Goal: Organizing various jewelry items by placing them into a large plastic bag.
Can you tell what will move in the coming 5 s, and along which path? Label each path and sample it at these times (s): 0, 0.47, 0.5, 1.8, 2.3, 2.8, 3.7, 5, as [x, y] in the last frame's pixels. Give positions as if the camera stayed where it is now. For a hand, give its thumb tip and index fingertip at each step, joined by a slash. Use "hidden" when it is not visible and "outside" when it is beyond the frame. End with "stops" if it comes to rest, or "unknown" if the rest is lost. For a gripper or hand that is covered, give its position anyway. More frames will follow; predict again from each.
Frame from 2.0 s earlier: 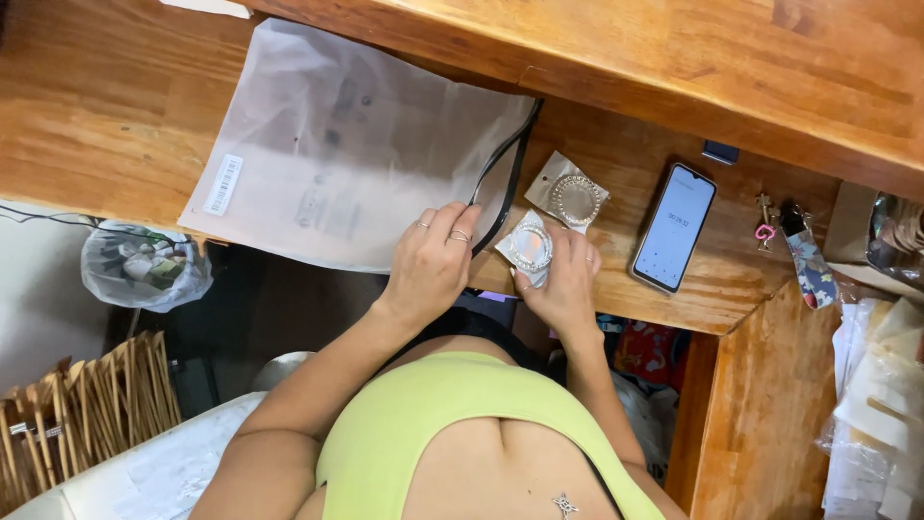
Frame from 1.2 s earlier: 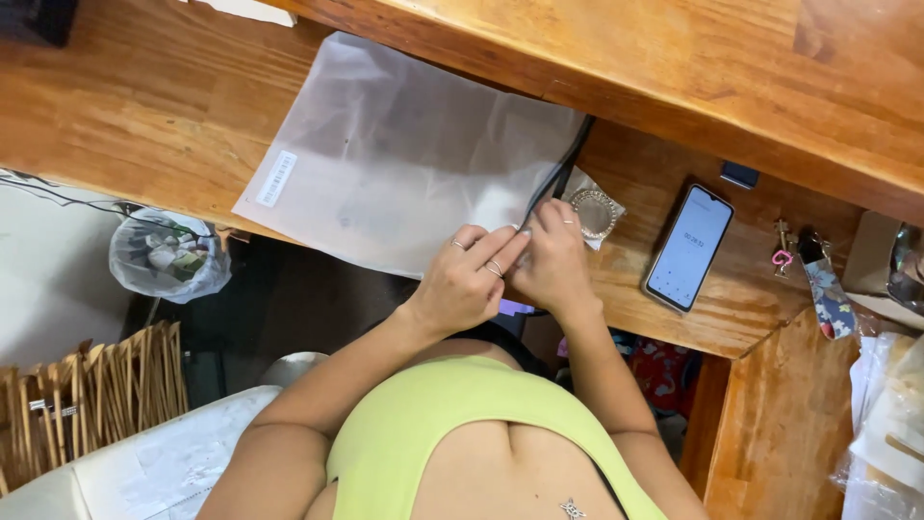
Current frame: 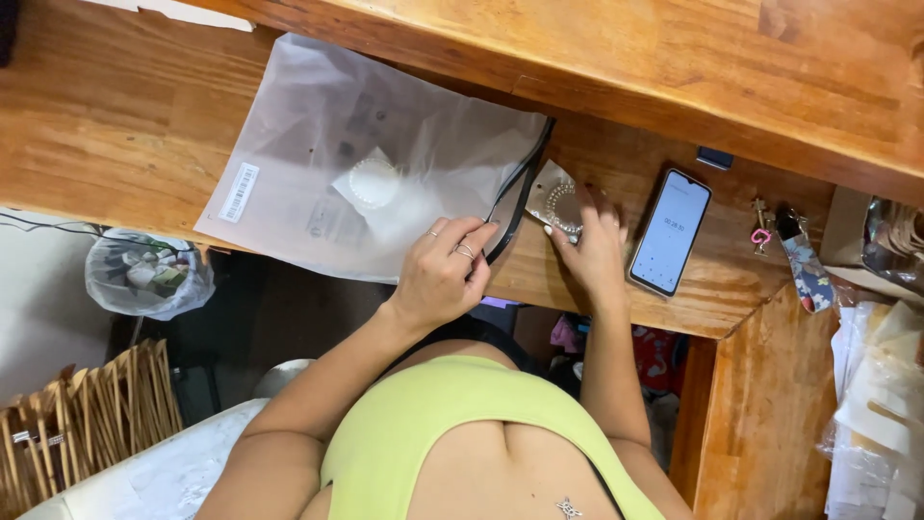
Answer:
large frosted plastic zip bag: [375, 162] [376, 162] [377, 163] [387, 170] [378, 182] [382, 186] [386, 192] [401, 188]
packaged silver beaded bracelet on card: [562, 204] [551, 234] [543, 236] [439, 164] stops
left hand: [475, 250]/[496, 227] [503, 258]/[500, 224] [509, 260]/[502, 224] [475, 257]/[499, 235] [528, 141]/[521, 122] [522, 109]/[524, 104] [533, 148]/[510, 86] [489, 311]/[484, 314]
right hand: [555, 234]/[579, 194] [541, 263]/[564, 215] [535, 267]/[553, 216] [570, 189]/[573, 183] [537, 139]/[524, 145] [529, 168]/[531, 192] [511, 298]/[510, 291] [540, 214]/[537, 211]

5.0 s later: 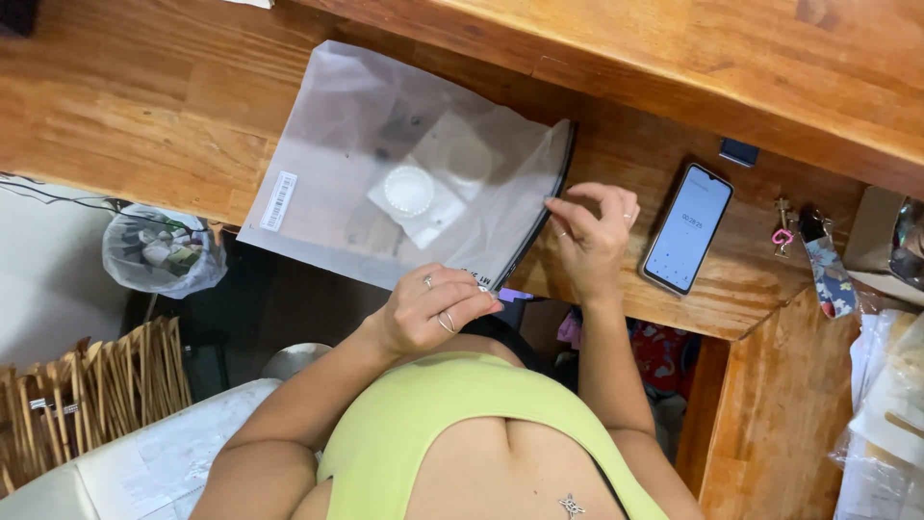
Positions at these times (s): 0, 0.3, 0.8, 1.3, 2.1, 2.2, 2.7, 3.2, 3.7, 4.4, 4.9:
large frosted plastic zip bag: [411, 173] [408, 173] [406, 166] [408, 173] [402, 179] [398, 177] [394, 166] stops
packaged pearl bracelet on white card: [410, 194] [410, 194] [410, 194] [410, 194] [410, 194] [410, 194] [410, 194] [410, 194] [410, 194] [410, 194] [391, 189]
packaged silver beaded bracelet on card: [461, 156] [461, 156] [461, 156] [461, 156] [461, 156] [461, 156] [438, 143] [516, 234] [577, 201] [569, 195] [569, 195]
left hand: [497, 300]/[491, 303] [485, 303]/[480, 306] [496, 297]/[490, 300] [522, 271]/[497, 233] [514, 243]/[497, 247] [518, 246]/[503, 250] [503, 250]/[496, 247] [474, 235]/[483, 236] [473, 238]/[488, 228] [491, 258]/[523, 251] [487, 264]/[516, 256]
right hand: [552, 205]/[549, 202] [571, 169]/[569, 163] [569, 184]/[589, 175] [521, 247]/[523, 255] [524, 223]/[526, 223] [492, 198]/[496, 190] [474, 167]/[479, 161] [532, 249]/[535, 199] [586, 219]/[610, 198] [492, 246]/[491, 235] [416, 232]/[431, 209]

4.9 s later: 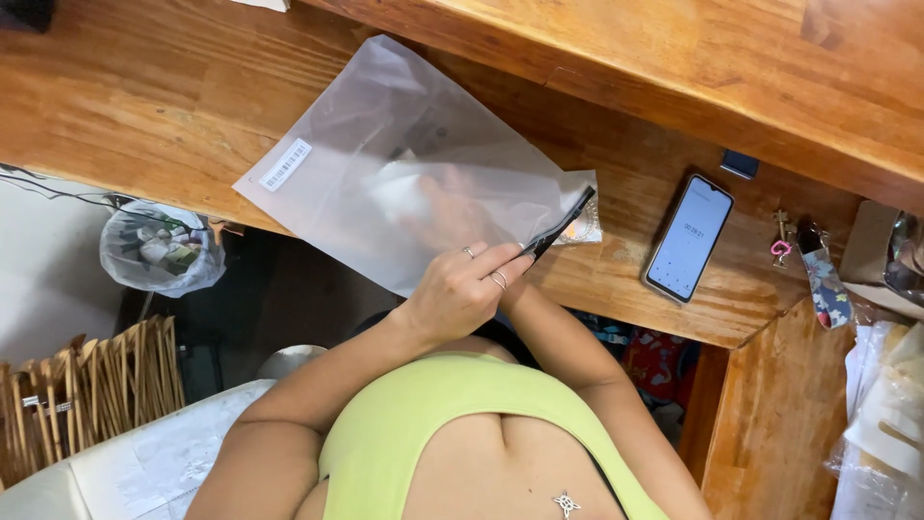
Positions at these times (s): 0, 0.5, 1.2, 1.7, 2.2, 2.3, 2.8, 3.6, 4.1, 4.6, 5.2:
packaged pearl bracelet on white card: [404, 191] [404, 204] [639, 243] [551, 253] [545, 245] [545, 245] [542, 244] [604, 257] [471, 207] [423, 147] [423, 147]
packaged silver beaded bracelet on card: [580, 211] [580, 211] [580, 211] [580, 211] [580, 211] [580, 211] [580, 211] [580, 211] [580, 211] [580, 211] [607, 206]
left hand: [500, 267]/[528, 260] [489, 256]/[519, 244] [465, 235]/[487, 205] [457, 236]/[485, 203] [468, 238]/[494, 210] [469, 240]/[495, 212] [473, 235]/[490, 201] [474, 242]/[502, 209] [505, 259]/[539, 234] [467, 226]/[491, 188] [487, 238]/[511, 202]
right hand: [422, 235]/[437, 212] [444, 227]/[460, 197] [634, 255]/[669, 232] [556, 261]/[571, 236] [582, 251]/[598, 234] [581, 249]/[594, 234] [499, 303]/[525, 242] [593, 274]/[610, 266] [497, 233]/[498, 239] [537, 250]/[535, 221] [587, 241]/[629, 214]

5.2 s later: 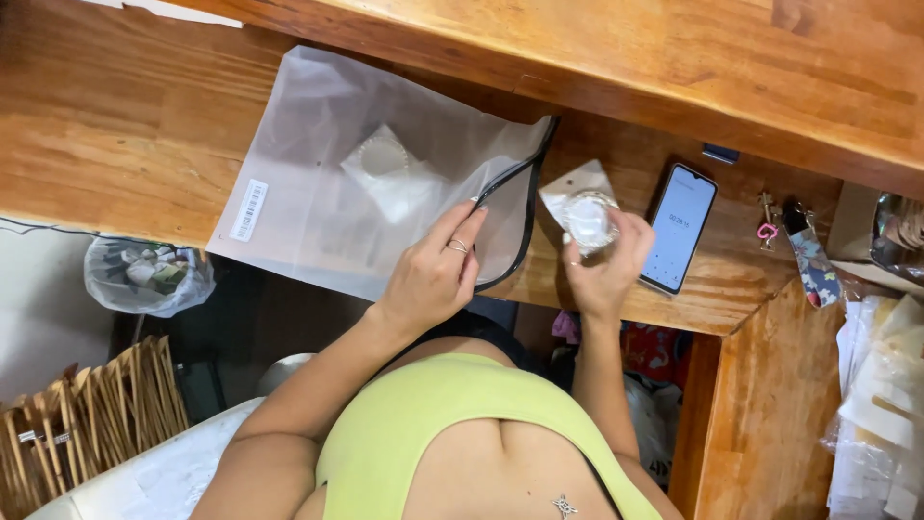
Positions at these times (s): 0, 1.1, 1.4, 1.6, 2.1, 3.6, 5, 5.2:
large frosted plastic zip bag: [381, 179] [380, 179] [377, 184] [375, 183] [386, 189] [400, 211] stops
packaged silver beaded bracelet on card: [583, 211] [405, 262] stops
left hand: [466, 247]/[487, 210] [482, 262]/[516, 226] [509, 199]/[513, 166] [538, 132]/[545, 120] [534, 102]/[531, 93] [487, 307]/[484, 305] [498, 339]/[483, 307] [504, 278]/[479, 266]
right hand: [570, 240]/[610, 209] [557, 171]/[546, 178] [545, 150]/[537, 153] [540, 149]/[533, 146] [531, 216]/[529, 227] [500, 298]/[497, 291] [514, 262]/[508, 261] [498, 271]/[498, 281]

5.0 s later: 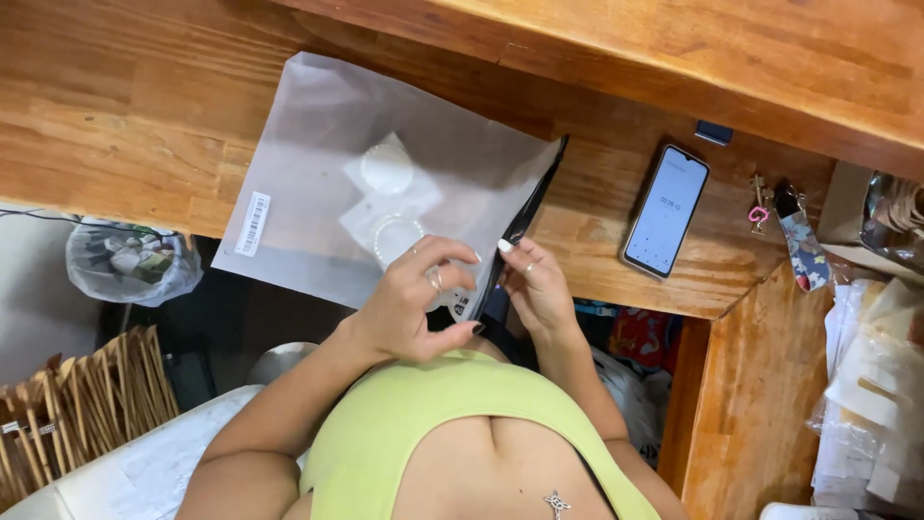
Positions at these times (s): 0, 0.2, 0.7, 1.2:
left hand: [484, 321]/[469, 289] [492, 261]/[466, 249] [501, 264]/[474, 251] [453, 217]/[437, 239]
right hand: [503, 245]/[497, 245] [486, 255]/[487, 265] [483, 263]/[482, 275] [514, 246]/[533, 263]

